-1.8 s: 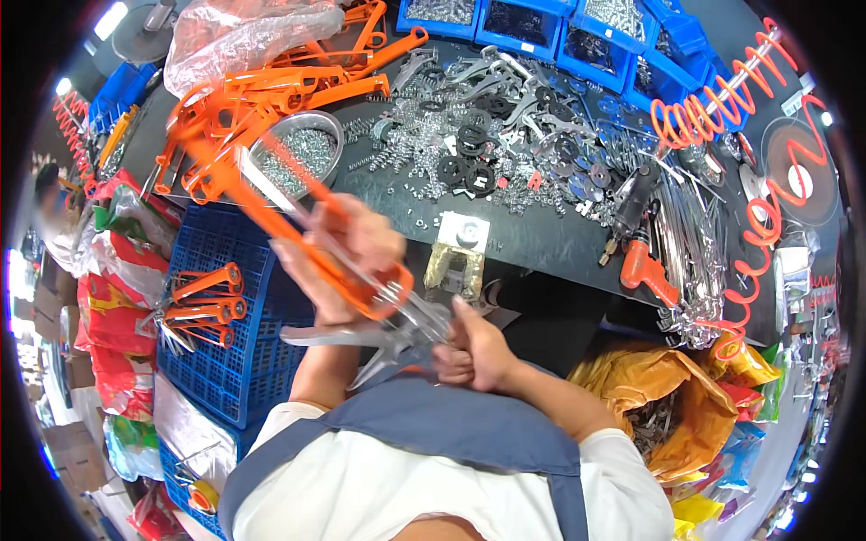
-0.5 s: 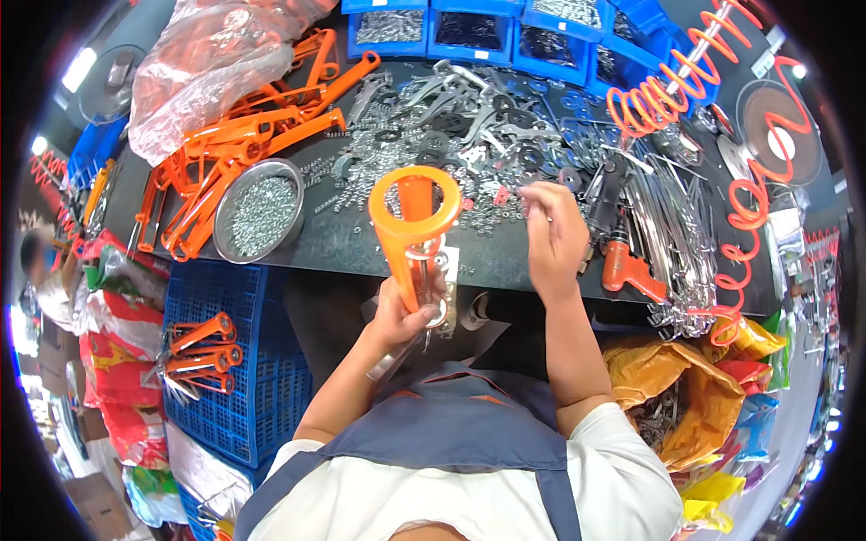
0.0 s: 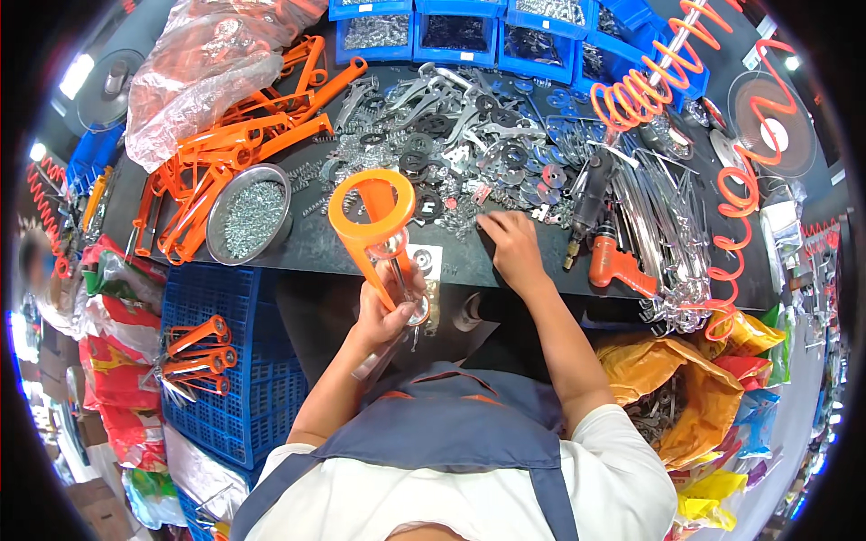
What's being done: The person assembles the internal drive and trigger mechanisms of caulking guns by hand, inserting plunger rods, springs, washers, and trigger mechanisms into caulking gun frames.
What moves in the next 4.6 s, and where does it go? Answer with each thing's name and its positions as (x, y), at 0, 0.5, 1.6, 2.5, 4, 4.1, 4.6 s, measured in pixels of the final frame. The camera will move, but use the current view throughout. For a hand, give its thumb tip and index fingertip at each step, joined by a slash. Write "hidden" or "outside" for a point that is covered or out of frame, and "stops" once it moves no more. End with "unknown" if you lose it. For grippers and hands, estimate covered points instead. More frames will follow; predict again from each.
assembled orange caulking gun: (383, 254) (388, 252) (386, 254) (383, 251) (383, 252) (379, 254) (205, 329)
black pneumatic screwdriver: (590, 200) (584, 199) (539, 201) (552, 197) (598, 28) (542, 123) (583, 191)
left hand: (414, 306)/(413, 267) (415, 302)/(414, 266) (416, 299)/(418, 267) (416, 298)/(416, 267) (427, 295)/(423, 265) (420, 295)/(420, 269) (236, 293)/(278, 258)
right hand: (504, 236)/(487, 216) (579, 189)/(579, 186) (511, 209)/(522, 190) (527, 195)/(534, 187) (518, 10)/(513, 1) (523, 139)/(535, 129) (389, 306)/(368, 266)

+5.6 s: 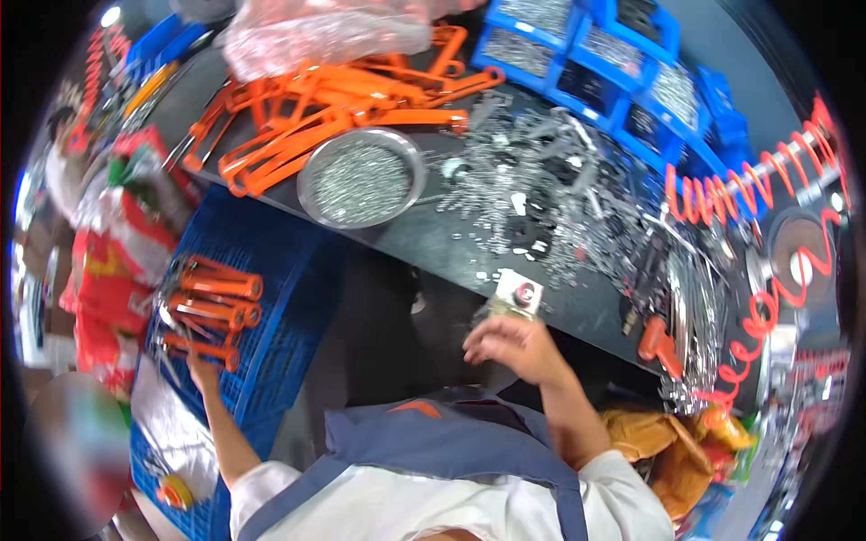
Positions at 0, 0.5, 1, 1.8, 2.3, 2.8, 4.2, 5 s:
grey metal handle and trigger assembly: hidden (622, 194) (501, 340) (495, 350) (498, 312) (459, 335) (471, 336) (498, 341)
left hand: (209, 354)/(193, 337) (333, 312)/(342, 298) (510, 362)/(518, 323) (499, 336)/(502, 307) (503, 333)/(499, 315) (460, 328)/(460, 316) (471, 322)/(471, 313) (501, 322)/(502, 313)
right hand: (489, 335)/(480, 332) (622, 207)/(627, 209) (548, 348)/(537, 334) (553, 329)/(559, 319) (516, 341)/(526, 329) (601, 238)/(612, 242) (615, 310)/(620, 312) (531, 347)/(540, 337)

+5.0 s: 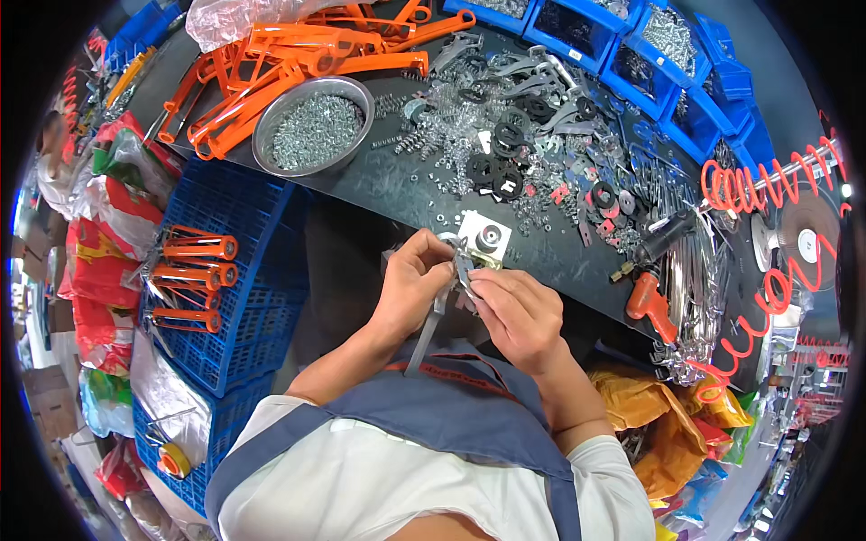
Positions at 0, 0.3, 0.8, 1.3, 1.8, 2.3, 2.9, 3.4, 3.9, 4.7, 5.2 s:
grey metal handle and trigger assembly: (444, 287) (457, 295) (394, 260) (427, 276) (418, 252) (408, 236) (520, 235) (421, 303) (445, 298) (439, 288) (458, 291)
steel plunger rod: hidden hidden (684, 307) (645, 320) (513, 294) (486, 276) (520, 272) (520, 309) (518, 353) (513, 341) (522, 341)
left hand: (451, 266)/(452, 256) (465, 287)/(469, 255) (385, 255)/(400, 216) (422, 269)/(429, 238) (427, 246)/(413, 212) (421, 253)/(408, 217) (479, 274)/(514, 256) (424, 305)/(441, 264) (476, 322)/(490, 296) (474, 303)/(483, 276) (496, 303)/(505, 279)
right hand: (480, 293)/(483, 280) (472, 304)/(474, 287) (676, 317)/(680, 322) (619, 374)/(606, 340) (538, 331)/(531, 307) (539, 336)/(521, 301) (506, 262)/(517, 245) (470, 318)/(465, 303) (544, 268)/(545, 259) (536, 204)/(541, 186) (584, 209)/(582, 200)

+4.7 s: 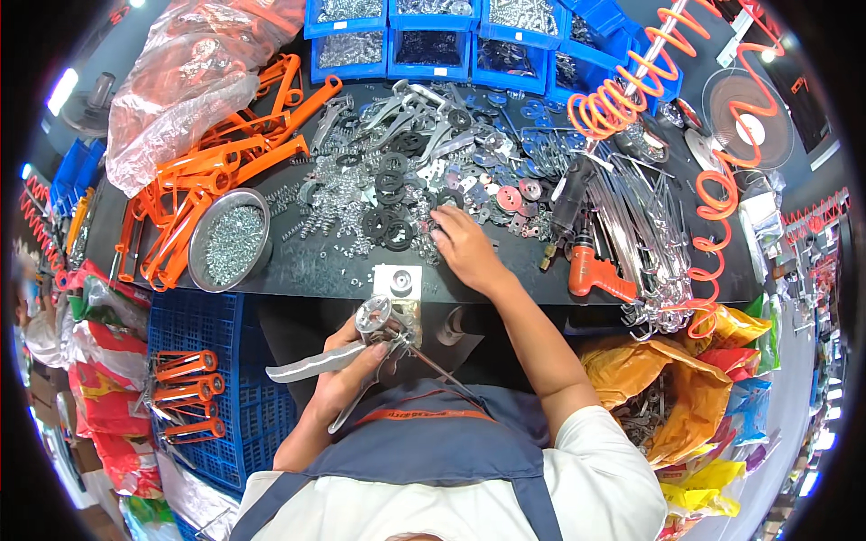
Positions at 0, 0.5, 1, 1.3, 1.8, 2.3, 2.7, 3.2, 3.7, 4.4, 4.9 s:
grey metal handle and trigger assembly: (355, 346) (368, 341) (387, 327) (391, 333) (419, 359) (403, 344) (422, 334) (432, 336) (436, 338) (408, 370) (411, 348)
steel plunger rod: (440, 369) (443, 367) (461, 365) (461, 364) (462, 376) (455, 378) (463, 371) (466, 368) (461, 368) (443, 390) hidden
left hand: (385, 349)/(394, 321) (400, 343)/(410, 317) (430, 334)/(432, 303) (425, 341)/(427, 323) (438, 360)/(437, 352) (427, 352)/(432, 348) (441, 342)/(440, 343) (449, 345)/(445, 343) (448, 344)/(446, 317) (406, 370)/(426, 343) (419, 348)/(405, 321)
right hand: (438, 232)/(439, 213) (491, 214)/(485, 207) (451, 327)/(435, 309) (456, 314)/(449, 300) (453, 331)/(449, 322) (470, 200)/(473, 197) (446, 236)/(447, 225) (443, 283)/(437, 264) (460, 287)/(449, 277) (460, 289)/(454, 279) (395, 246)/(406, 234)

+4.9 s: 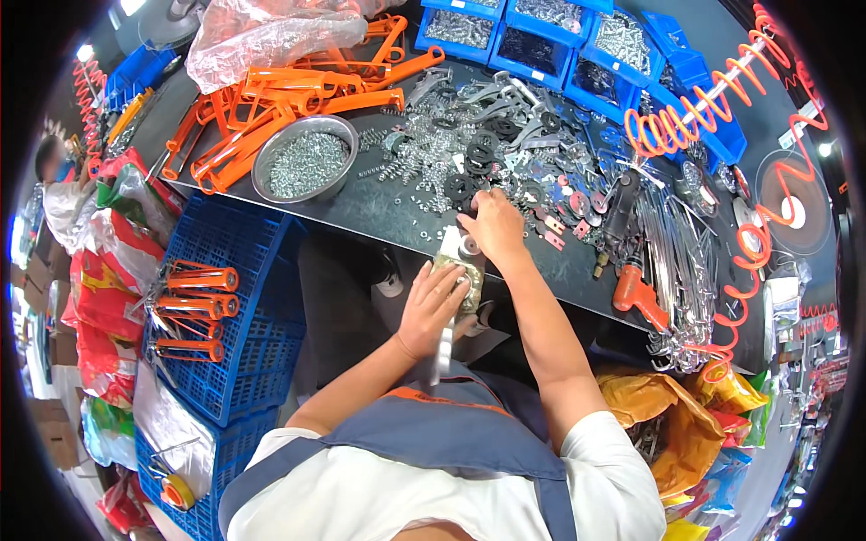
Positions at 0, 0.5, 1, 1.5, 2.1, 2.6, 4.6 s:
grey metal handle and trigger assembly: (451, 318) (455, 326) (454, 337) (445, 317) (459, 319) (459, 319) (446, 332)
black plunger disc: (470, 200) (455, 285) (456, 297) (449, 286) (465, 287) (465, 287) hidden
orange caulking gun frame: hidden hidden hidden hidden (256, 100) (233, 109) (459, 235)
orange caulking gun frame: (237, 151) (237, 151) (237, 151) (237, 151) (233, 149) (231, 190) (231, 190)
left hand: (468, 315)/(467, 283) (438, 319)/(446, 298) (445, 315)/(453, 303) (431, 302)/(441, 284) (251, 163)/(248, 153) (214, 119)/(216, 115) (446, 312)/(443, 289)
right hand: (463, 216)/(477, 208) (461, 278)/(454, 267) (467, 283)/(482, 287) (568, 204)/(577, 199) (588, 240)/(589, 238) (590, 241)/(589, 239) (460, 285)/(477, 289)

